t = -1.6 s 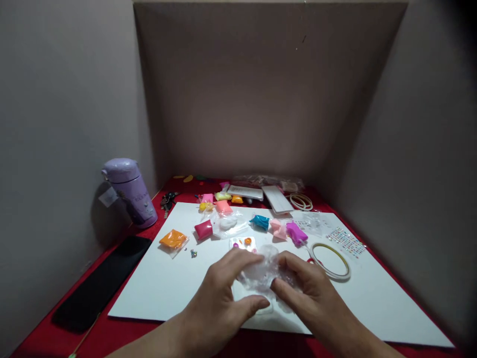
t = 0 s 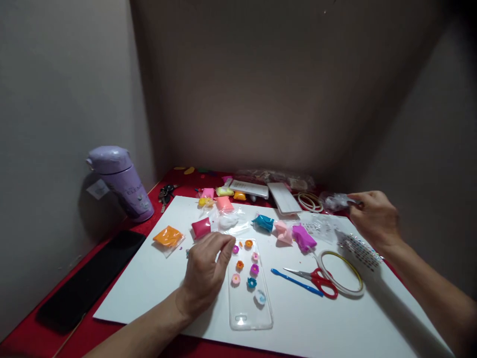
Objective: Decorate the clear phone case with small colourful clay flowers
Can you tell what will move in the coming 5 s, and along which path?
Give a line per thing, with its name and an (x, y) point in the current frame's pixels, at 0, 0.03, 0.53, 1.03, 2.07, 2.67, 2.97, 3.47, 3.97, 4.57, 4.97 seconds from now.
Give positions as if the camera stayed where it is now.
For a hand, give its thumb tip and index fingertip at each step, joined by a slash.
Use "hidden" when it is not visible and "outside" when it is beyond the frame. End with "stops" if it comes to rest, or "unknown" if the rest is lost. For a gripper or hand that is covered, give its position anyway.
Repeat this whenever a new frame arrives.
blue sculpting tool: (297, 282) (297, 282) (297, 282) (297, 282) (297, 282) (293, 273) (293, 270) (281, 257) (297, 273) (288, 269) (290, 273)
left hand: (231, 244)/(236, 246) (230, 242)/(233, 247) (223, 237)/(221, 257) (226, 241)/(231, 244) (263, 330)/(252, 340) (253, 327)/(254, 339) (251, 325)/(253, 337) (258, 325)/(256, 343) (257, 322)/(262, 333) (261, 329)/(264, 336) (261, 330)/(269, 327)
right hand: (348, 199)/(342, 201) (348, 199)/(342, 201) (280, 274)/(275, 270) (280, 301)/(277, 309) unknown

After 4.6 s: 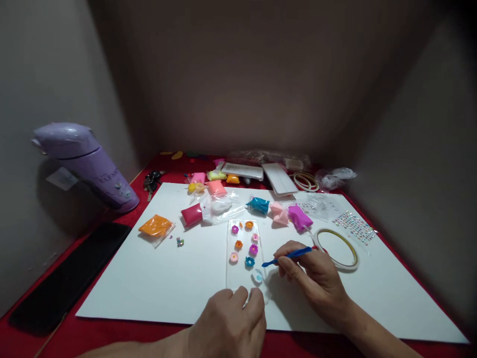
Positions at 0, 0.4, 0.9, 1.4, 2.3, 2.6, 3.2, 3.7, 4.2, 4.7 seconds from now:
blue sculpting tool: (288, 257) (289, 260) (284, 257) (284, 257) (288, 270) (287, 276) (287, 271) (284, 270) (285, 271) (286, 273)
left hand: (256, 314)/(260, 319) (257, 314)/(265, 311) (259, 314)/(268, 300) (256, 305)/(265, 296) (257, 304)/(266, 295) (258, 305)/(266, 295) (257, 306)/(266, 298) (255, 308)/(263, 304) (258, 308)/(265, 305) (255, 303)/(266, 302)
right hand: (284, 260)/(280, 267) (278, 261)/(280, 266) (275, 258)/(278, 265) (275, 258)/(277, 265) (278, 271)/(279, 276) (278, 276)/(277, 281) (277, 271)/(278, 278) (274, 269)/(276, 278) (274, 273)/(275, 280) (273, 273)/(279, 282)

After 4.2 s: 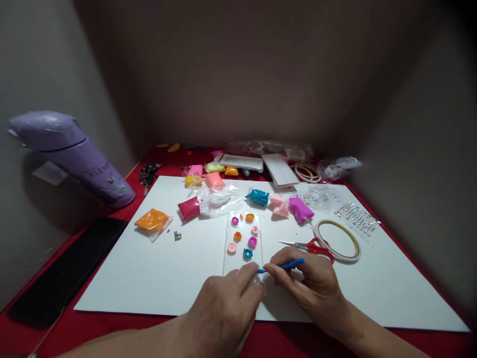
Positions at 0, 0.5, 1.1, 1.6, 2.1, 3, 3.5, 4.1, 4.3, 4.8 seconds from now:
blue sculpting tool: (283, 266) (285, 268) (282, 272) (296, 263) (287, 261) (257, 288) (238, 260) (239, 267) stops
left hand: (256, 301)/(263, 298) (252, 297)/(263, 295) (250, 299)/(264, 297) (255, 293)/(249, 304) (247, 290)/(246, 307) (268, 287)/(258, 324) (234, 266)/(229, 284) (231, 272)/(232, 276) (233, 271)/(232, 283) (234, 271)/(232, 285)
right hand: (272, 266)/(273, 274) (271, 267)/(277, 276) (270, 273)/(272, 280) (282, 258)/(287, 267) (277, 258)/(277, 265) unknown

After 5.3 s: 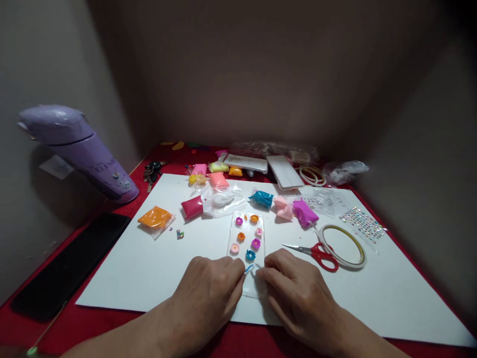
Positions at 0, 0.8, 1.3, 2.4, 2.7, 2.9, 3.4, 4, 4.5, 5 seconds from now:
left hand: (239, 274)/(236, 287) (244, 271)/(236, 289) (235, 268)/(232, 285) (234, 270)/(234, 284) (233, 269)/(234, 282) (233, 269)/(234, 283) (234, 269)/(234, 283) (235, 268)/(234, 285) (231, 277)/(229, 296) (233, 277)/(231, 297)
right hand: (273, 281)/(262, 284) (272, 283)/(262, 285) (271, 281)/(261, 283) (272, 285)/(264, 289) (272, 283)/(259, 281) (272, 281)/(258, 279) (273, 281)/(255, 275) (272, 278)/(257, 277) stops

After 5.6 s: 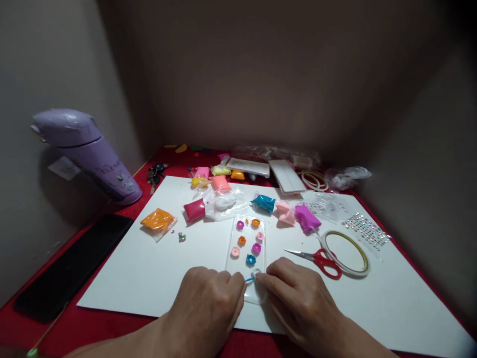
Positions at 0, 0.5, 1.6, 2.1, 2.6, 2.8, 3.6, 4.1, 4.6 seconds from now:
blue sculpting tool: (248, 281) (249, 283) (278, 331) (298, 272) (287, 264) (285, 264) (287, 264) (287, 268) (286, 270)
left hand: (237, 282)/(233, 302) (238, 283)/(235, 303) (274, 310)/(261, 325) (243, 281)/(256, 278) (246, 283)/(259, 282) (247, 284)/(260, 283) (249, 284)/(260, 283) stops
right hand: (272, 287)/(259, 288) (273, 289)/(259, 288) (276, 316)/(265, 281) (279, 275)/(272, 275) (273, 268)/(266, 271) (273, 267)/(265, 272) (273, 269)/(267, 271) (275, 272)/(269, 276) (276, 274)/(269, 277)

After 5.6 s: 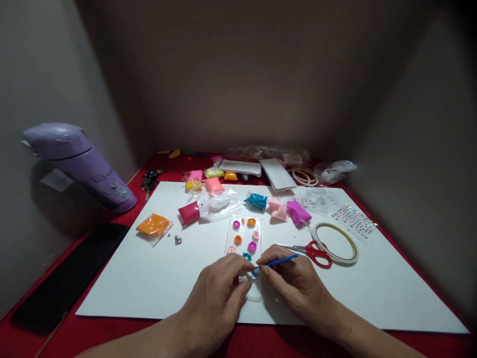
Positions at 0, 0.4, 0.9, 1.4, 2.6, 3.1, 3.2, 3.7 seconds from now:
blue sculpting tool: (276, 263) (278, 263) (279, 261) (277, 264) (280, 268) (283, 268) (284, 270) (285, 263)
left hand: (246, 282)/(257, 277) (246, 282)/(257, 277) (246, 279)/(256, 276) (246, 281)/(255, 281) (248, 281)/(257, 279) (248, 283)/(257, 285) (248, 283)/(257, 285) (249, 299)/(263, 294)
right hand: (266, 267)/(260, 268) (267, 268)/(262, 270) (268, 267)/(263, 270) (267, 269)/(261, 272) (270, 275)/(261, 274) (273, 274)/(263, 273) (274, 274)/(263, 274) (272, 265)/(265, 268)

